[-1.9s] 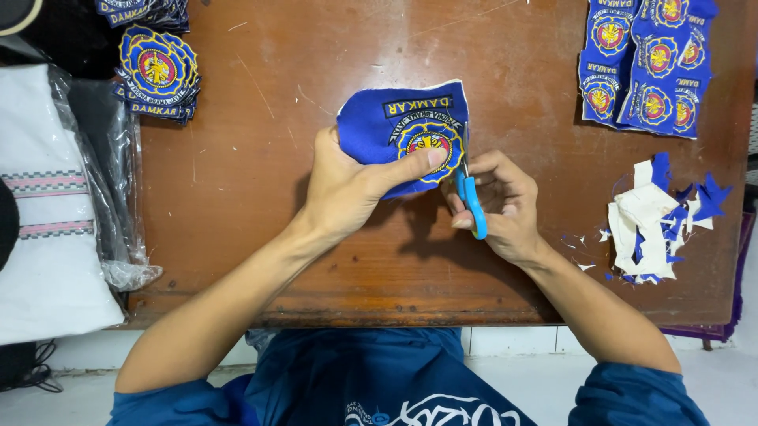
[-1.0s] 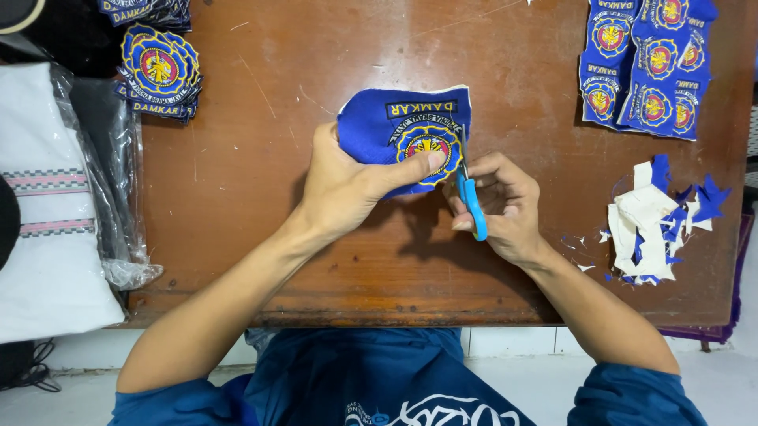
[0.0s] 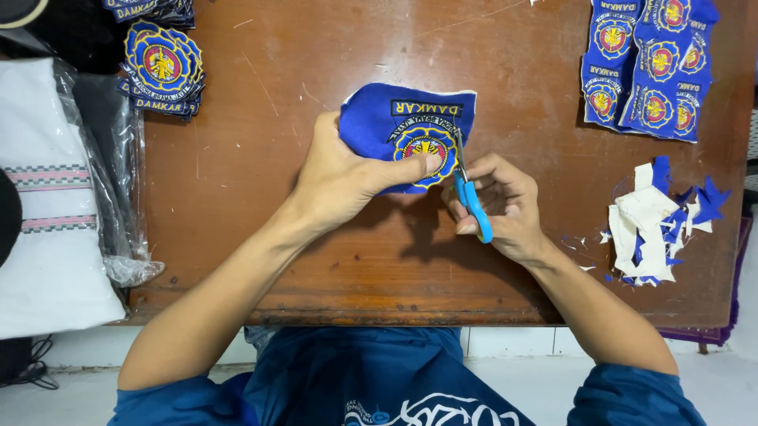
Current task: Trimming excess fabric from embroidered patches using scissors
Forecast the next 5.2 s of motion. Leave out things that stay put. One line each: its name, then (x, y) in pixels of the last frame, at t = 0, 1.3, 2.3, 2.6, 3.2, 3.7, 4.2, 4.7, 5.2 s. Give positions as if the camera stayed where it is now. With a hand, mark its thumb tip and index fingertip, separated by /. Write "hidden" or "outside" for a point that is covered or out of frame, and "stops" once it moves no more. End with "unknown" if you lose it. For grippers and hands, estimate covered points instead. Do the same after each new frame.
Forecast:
blue embroidered DAMKAR patch: (410, 135) (408, 135) (403, 135) (401, 135) (399, 132) (408, 139) (414, 143) (416, 146) (425, 141)
left hand: (442, 160)/(429, 125) (444, 170)/(432, 123) (426, 176)/(424, 132) (419, 178)/(418, 127) (422, 165)/(417, 139) (432, 167)/(427, 146) (443, 156)/(434, 142) (451, 152)/(436, 134) (426, 125)/(428, 105)
right hand: (453, 225)/(460, 178) (453, 229)/(459, 180) (453, 236)/(456, 185) (450, 236)/(453, 187) (455, 237)/(454, 194) (466, 241)/(458, 201) (481, 231)/(466, 199) (469, 227)/(459, 187) (472, 221)/(465, 181)

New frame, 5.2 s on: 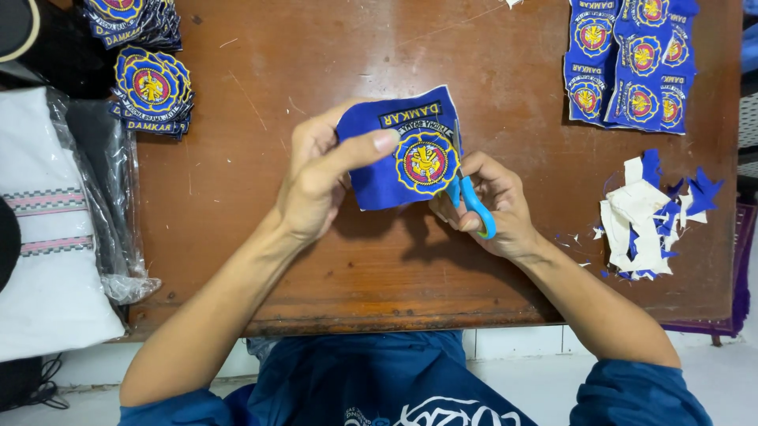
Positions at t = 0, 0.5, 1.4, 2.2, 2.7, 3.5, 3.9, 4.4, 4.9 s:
blue embroidered DAMKAR patch: (403, 149) (383, 187) (388, 187) (391, 188) (390, 187) (388, 190) stops
blue-handled scissors: (464, 187) (446, 206) stops
left hand: (400, 134)/(404, 114) (414, 167)/(399, 182) (420, 166)/(411, 174) (422, 163)/(416, 168) (421, 160)/(419, 163) (421, 167)/(412, 174) (419, 168)/(412, 176) stops
right hand: (457, 224)/(450, 184) (450, 243)/(444, 210) (453, 241)/(449, 206) (447, 238)/(450, 201) (439, 234)/(446, 193) stops

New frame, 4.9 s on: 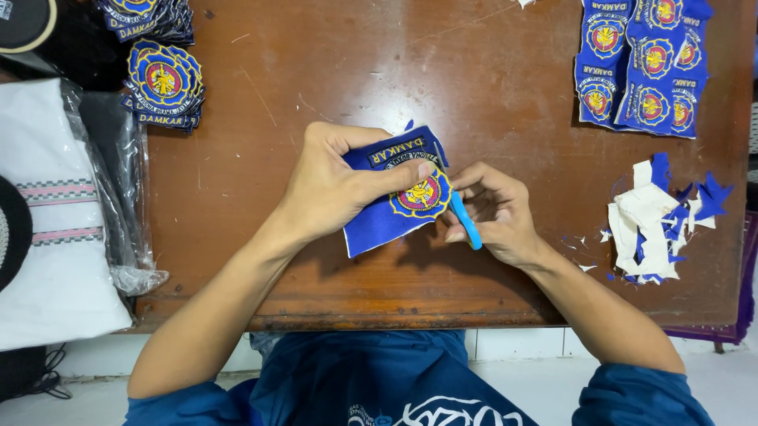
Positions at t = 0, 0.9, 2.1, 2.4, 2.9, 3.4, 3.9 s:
blue embroidered DAMKAR patch: (394, 188) (373, 165) (441, 144) (407, 104) (394, 103) (401, 112) (402, 112)
blue-handled scissors: (457, 204) (493, 179) (517, 132) (493, 147) (445, 190) (448, 189) (450, 185)
left hand: (429, 169)/(423, 171) (403, 157)/(398, 151) (459, 171)/(465, 124) (420, 145)/(424, 99) (413, 143)/(413, 96) (423, 154)/(422, 104) (423, 156)/(422, 104)
right hand: (446, 236)/(451, 194) (491, 224)/(493, 174) (478, 158)/(508, 144) (468, 185)/(493, 158) (433, 225)/(446, 189) (437, 221)/(450, 191) (448, 229)/(455, 195)

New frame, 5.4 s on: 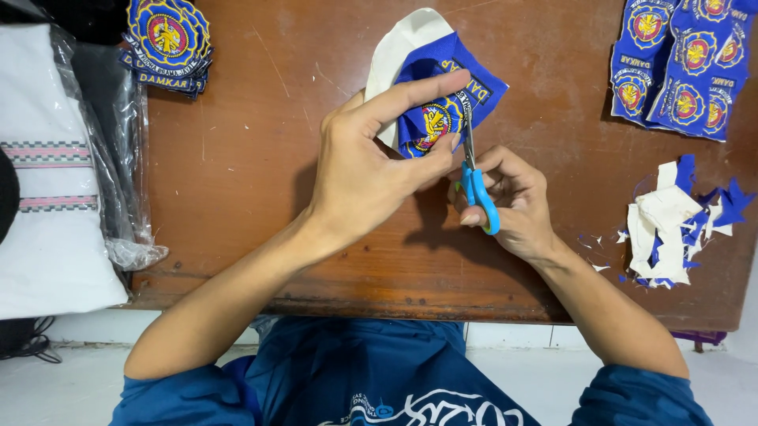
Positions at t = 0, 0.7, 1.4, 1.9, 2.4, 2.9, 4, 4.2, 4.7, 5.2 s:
blue embroidered DAMKAR patch: (436, 88) (435, 86) (438, 87) (426, 69) (478, 111) (443, 171) (424, 157) (422, 155) (408, 181) (403, 186)
blue-handled scissors: (473, 176) (471, 177) (472, 177) (485, 171) (554, 130) (520, 146) (632, 142) (581, 168) (504, 210) (495, 211)
left hand: (451, 143)/(460, 81) (453, 141)/(460, 78) (455, 141)/(461, 81) (455, 119)/(450, 60) (495, 158)/(509, 99) (466, 166)/(469, 89) (459, 130)/(450, 124) (454, 127)/(448, 116) (449, 159)/(445, 153) (447, 168)/(441, 169)
right hand: (464, 220)/(479, 182) (460, 218)/(476, 181) (459, 216)/(477, 182) (474, 217)/(485, 178) (501, 153)/(538, 132) (481, 173)/(520, 138) (620, 179)/(647, 148) (562, 222)/(584, 175) (517, 264)/(513, 224) (507, 264)/(501, 224)

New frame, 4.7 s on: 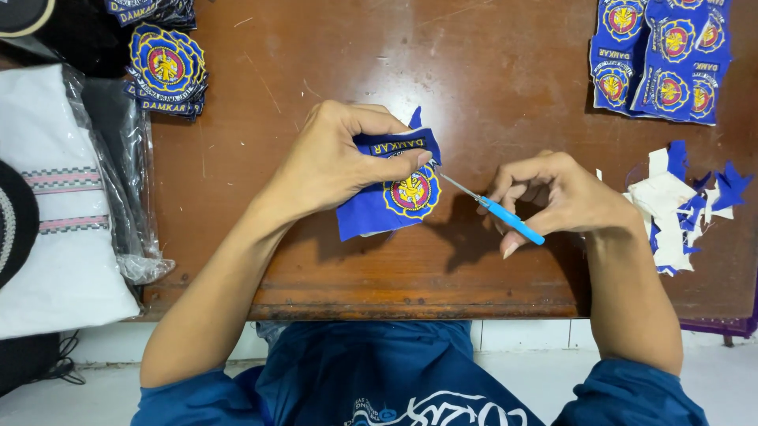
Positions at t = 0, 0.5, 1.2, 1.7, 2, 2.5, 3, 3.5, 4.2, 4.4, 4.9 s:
blue embroidered DAMKAR patch: (391, 183) (387, 189) (387, 184) (388, 181) (392, 169) (393, 168) (392, 158) (430, 191) (428, 187) (431, 179) (406, 163)
blue-handled scissors: (490, 206) (482, 208) (478, 202) (479, 202) (475, 189) (463, 176) (473, 165) (496, 151) (493, 148) (499, 142) (480, 176)
left hand: (428, 160)/(425, 155) (426, 169)/(422, 171) (427, 161)/(370, 172) (426, 157)/(413, 163) (422, 134)/(415, 145) (419, 131)/(416, 139) (414, 129)/(408, 128) (446, 166)/(450, 153) (444, 123)/(442, 142) (442, 151)/(446, 155) (425, 134)/(415, 151)
right hand: (506, 258)/(499, 219) (497, 258)/(489, 221) (494, 251)/(490, 216) (494, 255)/(487, 214) (480, 238)/(487, 200) (452, 215)/(468, 174) (460, 203)/(481, 160) (461, 182)/(492, 153) (459, 177)/(493, 152) (464, 171)/(498, 150) (474, 223)/(486, 184)

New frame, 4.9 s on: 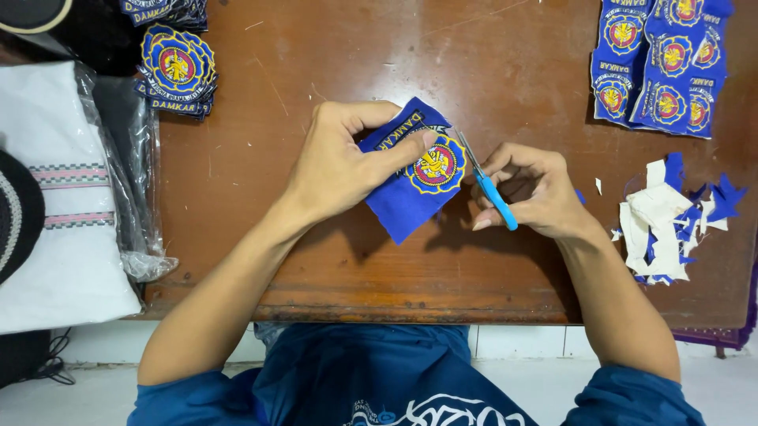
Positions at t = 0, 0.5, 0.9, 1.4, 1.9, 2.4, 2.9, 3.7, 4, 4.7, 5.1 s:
blue embroidered DAMKAR patch: (413, 167) (411, 173) (410, 177) (408, 175) (407, 174) (405, 174) (405, 174) (404, 174) (403, 173) (404, 171) (409, 182)
left hand: (434, 139)/(422, 155) (436, 146)/(425, 160) (437, 150)/(435, 156) (434, 148)/(422, 161) (433, 147)/(426, 157) (431, 147)/(427, 156) (429, 148)/(420, 159) (427, 148)/(410, 165) (429, 146)/(419, 159) (431, 146)/(422, 161) (434, 156)/(411, 174)

